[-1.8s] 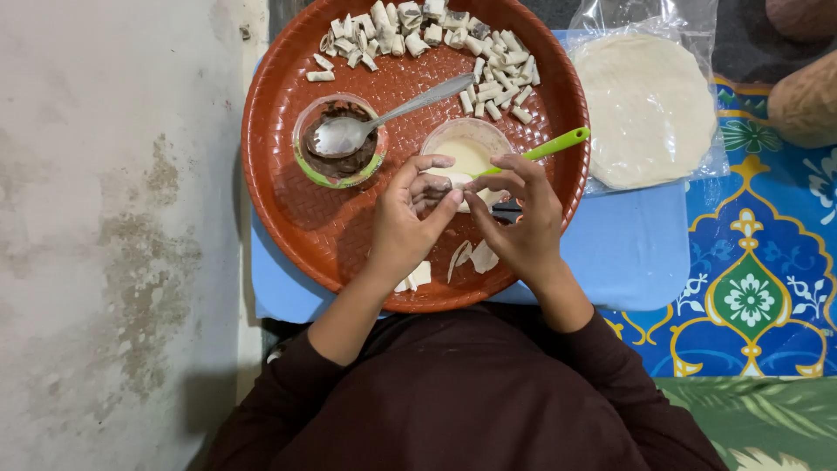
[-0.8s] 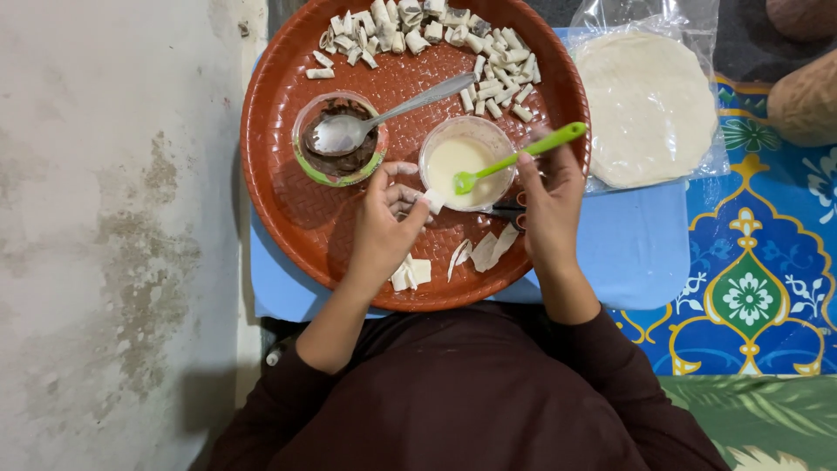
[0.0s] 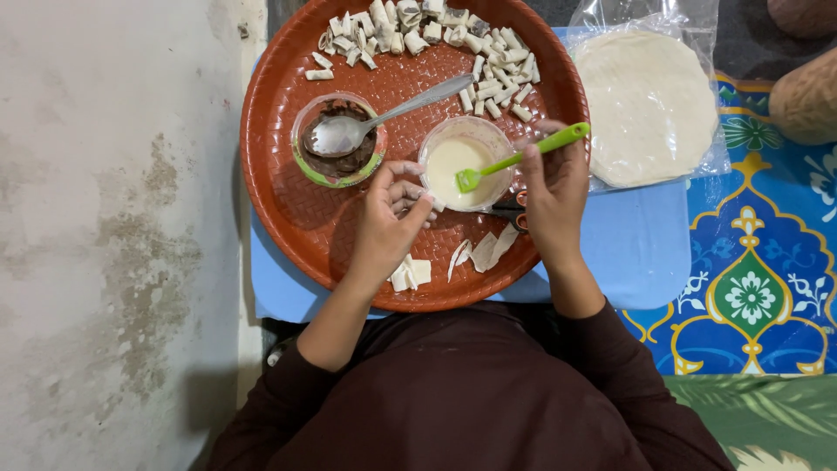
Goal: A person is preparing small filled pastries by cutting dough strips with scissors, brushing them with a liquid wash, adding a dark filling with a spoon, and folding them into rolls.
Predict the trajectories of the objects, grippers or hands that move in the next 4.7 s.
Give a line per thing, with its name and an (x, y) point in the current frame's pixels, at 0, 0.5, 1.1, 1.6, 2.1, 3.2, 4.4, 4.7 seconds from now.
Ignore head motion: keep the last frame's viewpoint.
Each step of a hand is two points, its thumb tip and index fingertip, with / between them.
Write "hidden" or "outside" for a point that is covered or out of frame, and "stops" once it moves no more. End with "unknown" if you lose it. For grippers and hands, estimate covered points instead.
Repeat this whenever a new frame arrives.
small pastry roll: (434, 201) (461, 179) (459, 174) (462, 179) (464, 172) (461, 187) (550, 95) (523, 55)
left hand: (428, 201)/(419, 172) (453, 182)/(440, 167) (450, 185)/(442, 162) (461, 185)/(444, 160) (460, 184)/(445, 158) (463, 194)/(448, 162) (437, 196)/(436, 186) (420, 233)/(429, 215)
right hand: (527, 142)/(530, 126) (467, 185)/(503, 159) (460, 192)/(501, 147) (468, 188)/(504, 138) (472, 185)/(505, 140) (471, 187)/(506, 144) (570, 99)/(637, 48) (535, 54)/outside

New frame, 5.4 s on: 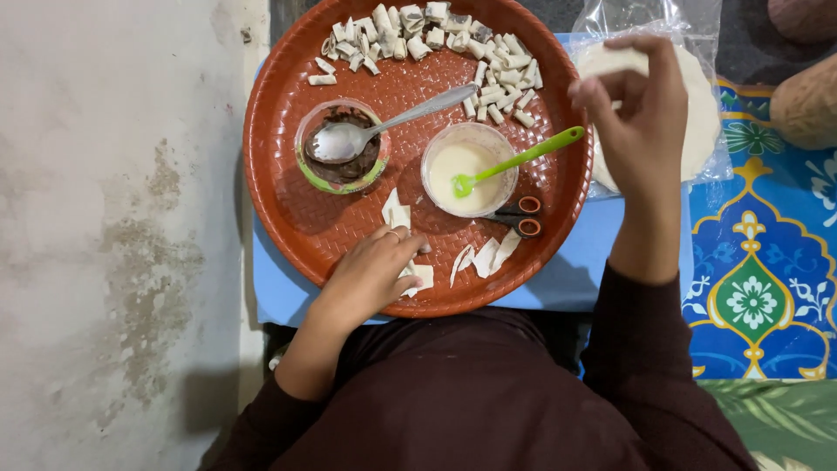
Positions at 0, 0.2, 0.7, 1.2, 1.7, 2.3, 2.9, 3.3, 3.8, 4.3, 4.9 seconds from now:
black and orange scissors: (511, 217) (511, 217) (511, 217) (511, 217) (511, 217) (511, 217) (510, 218) (516, 215) (512, 225) (504, 235) (504, 219)
thin dough piece: hidden hidden (416, 273) (440, 230) (441, 208) (465, 215) (418, 207) (424, 203) (448, 272) stops
long dough strip: (396, 212) (396, 212) (396, 212) (396, 212) (396, 212) (396, 212) (396, 212) (396, 212) (396, 212) (413, 216) (422, 221)
left hand: (411, 283)/(420, 247) (412, 284)/(414, 269) (406, 283)/(414, 265) (439, 219)/(439, 205) (438, 217)/(429, 185) (464, 244)/(464, 190) (419, 212)/(427, 180) (423, 233)/(434, 196) (398, 239)/(377, 217) (405, 208)/(406, 226) (420, 203)/(431, 195)
right hand: (580, 87)/(613, 46) (564, 153)/(590, 113) (498, 208)/(509, 171) (451, 242)/(455, 191) (456, 228)/(466, 181) (475, 212)/(487, 178) (534, 228)/(520, 194) (545, 228)/(535, 198) (549, 229)/(534, 202) (540, 240)/(533, 221) (520, 245)/(499, 221)

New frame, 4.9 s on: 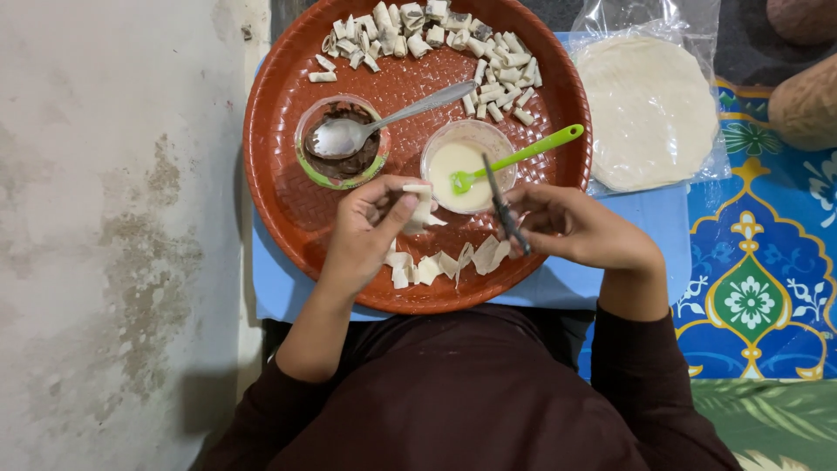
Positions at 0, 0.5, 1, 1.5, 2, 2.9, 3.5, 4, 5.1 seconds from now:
black and orange scissors: (502, 209) (481, 256) (481, 249) (480, 246) (480, 244) (489, 222) (490, 203) (511, 169) (488, 190)
thin dough piece: (447, 264) (447, 264) (447, 264) (447, 264) (447, 264) (441, 261) (432, 237) (449, 242) (411, 231)
long dough strip: (418, 208) (419, 221) (420, 227) (432, 223) (432, 221) (385, 203) stops
left hand: (418, 195)/(429, 187) (422, 191)/(432, 181) (420, 204)/(431, 195) (428, 218)/(441, 214) (425, 214)/(436, 211) (427, 272)/(426, 263) (429, 231)/(426, 199) (433, 260)/(443, 214) (406, 224)/(412, 197)
right hand: (518, 239)/(498, 215) (511, 293)/(491, 268) (509, 286)/(483, 264) (508, 280)/(478, 262) (502, 275)/(486, 263) (506, 259)/(488, 244) (492, 246)/(471, 218) (478, 217)/(491, 178) (463, 229)/(471, 198)

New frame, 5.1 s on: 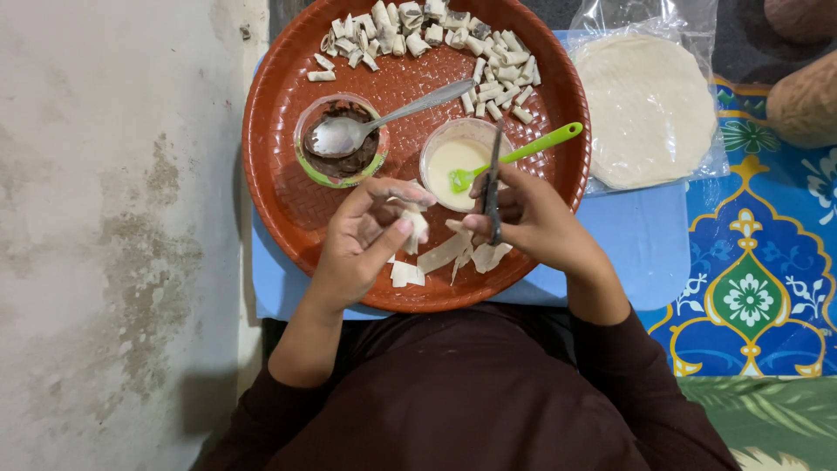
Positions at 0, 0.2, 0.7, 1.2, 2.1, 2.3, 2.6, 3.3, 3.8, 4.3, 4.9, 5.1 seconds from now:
black and orange scissors: (493, 187) (479, 193) (499, 216) (507, 170) (508, 200) (508, 194) (502, 213) (500, 233) (497, 235) (492, 230) (529, 204) (536, 219)
thin dough piece: (415, 228) (430, 226) (432, 241) (437, 240) (455, 209) (457, 206) (443, 202) (443, 207) (442, 206) (447, 216) (449, 226) (449, 226)
left hand: (409, 221)/(415, 194) (416, 229)/(423, 205) (410, 240)/(420, 218) (425, 246)/(440, 224) (454, 201)/(465, 198) (457, 194)/(465, 195) (438, 178)/(447, 178) (436, 184)/(447, 183) (434, 187)/(448, 185) (446, 201)/(458, 202) (418, 206)/(423, 197) (405, 217)/(418, 204)
right hand: (466, 227)/(474, 196) (460, 234)/(465, 204) (457, 224)/(469, 212) (464, 206)/(476, 190) (476, 198)/(484, 188) (476, 198)/(485, 182) (513, 255)/(503, 243) (539, 267)/(511, 276) (540, 272)/(511, 277) (524, 268)/(508, 272) (561, 225)/(541, 201) (569, 248)/(564, 206)

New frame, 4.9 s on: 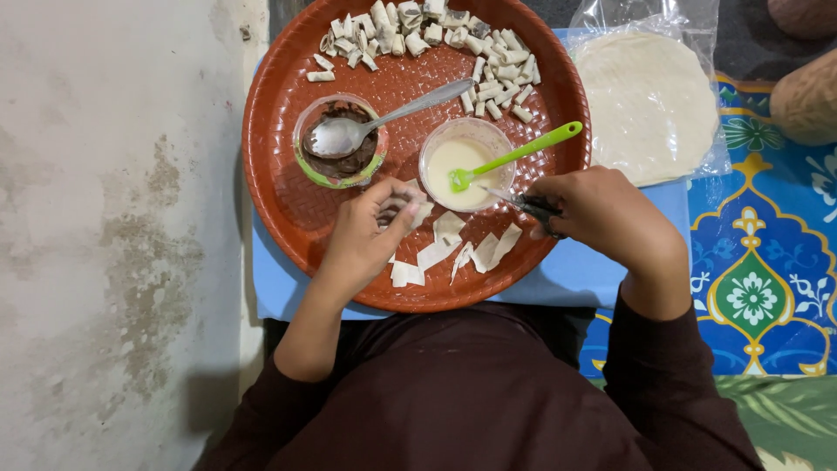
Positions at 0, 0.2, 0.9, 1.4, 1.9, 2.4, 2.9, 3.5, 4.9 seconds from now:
black and orange scissors: (526, 204) (532, 220) (543, 196) (528, 199) (529, 221) (535, 230) (510, 241) (543, 232) (558, 189)
thin dough piece: (447, 226) (447, 226) (445, 230) (437, 220) (441, 220) (440, 206) (458, 229) (445, 251) (428, 221)
left hand: (415, 207)/(420, 199) (402, 219)/(415, 205) (436, 229)/(434, 219) (417, 201)/(417, 190) (410, 204)/(401, 183) (443, 240)/(442, 192) (452, 256)/(471, 218) (428, 280)/(452, 243) (423, 224)/(425, 199)
right hand: (557, 225)/(537, 201) (565, 248)/(560, 206) (583, 206)/(577, 199) (560, 200)/(554, 198) (555, 236)/(555, 216) (572, 264)/(555, 225) (552, 276)/(515, 248) (579, 249)/(570, 223) (505, 182)/(516, 176)

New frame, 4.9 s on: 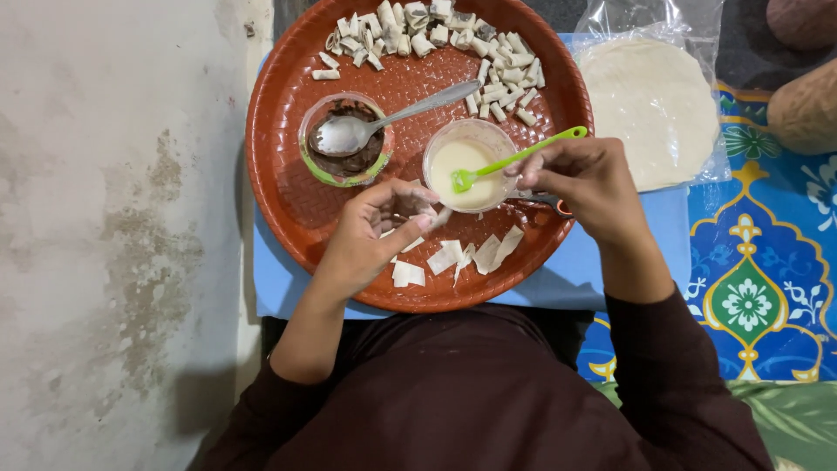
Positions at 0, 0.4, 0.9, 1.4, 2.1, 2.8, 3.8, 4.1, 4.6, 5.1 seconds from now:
metal spoon: (395, 116) (395, 116) (395, 116) (395, 116) (401, 130) (400, 132) (491, 114) (535, 162) (523, 197) (554, 186)
thin dough piece: (435, 220) (434, 222) (431, 223) (421, 228) (414, 228) (414, 232) (420, 225) (426, 211) (432, 220) (434, 223)
left hand: (431, 223)/(432, 199) (434, 211)/(435, 194) (424, 219)/(425, 205) (410, 232)/(401, 217) (418, 224)/(417, 200) (406, 224)/(395, 190) (407, 225)/(414, 209) (417, 215)/(413, 187) (426, 220)/(420, 183) (410, 231)/(429, 201)
right hand: (511, 182)/(522, 177) (526, 126)/(514, 153) (493, 224)/(503, 224) (457, 123)/(449, 87) (427, 157)/(412, 154) (413, 148)/(409, 146) (555, 83)/(537, 86) (614, 155)/(598, 151) (591, 191)/(581, 192) (621, 189)/(613, 182)

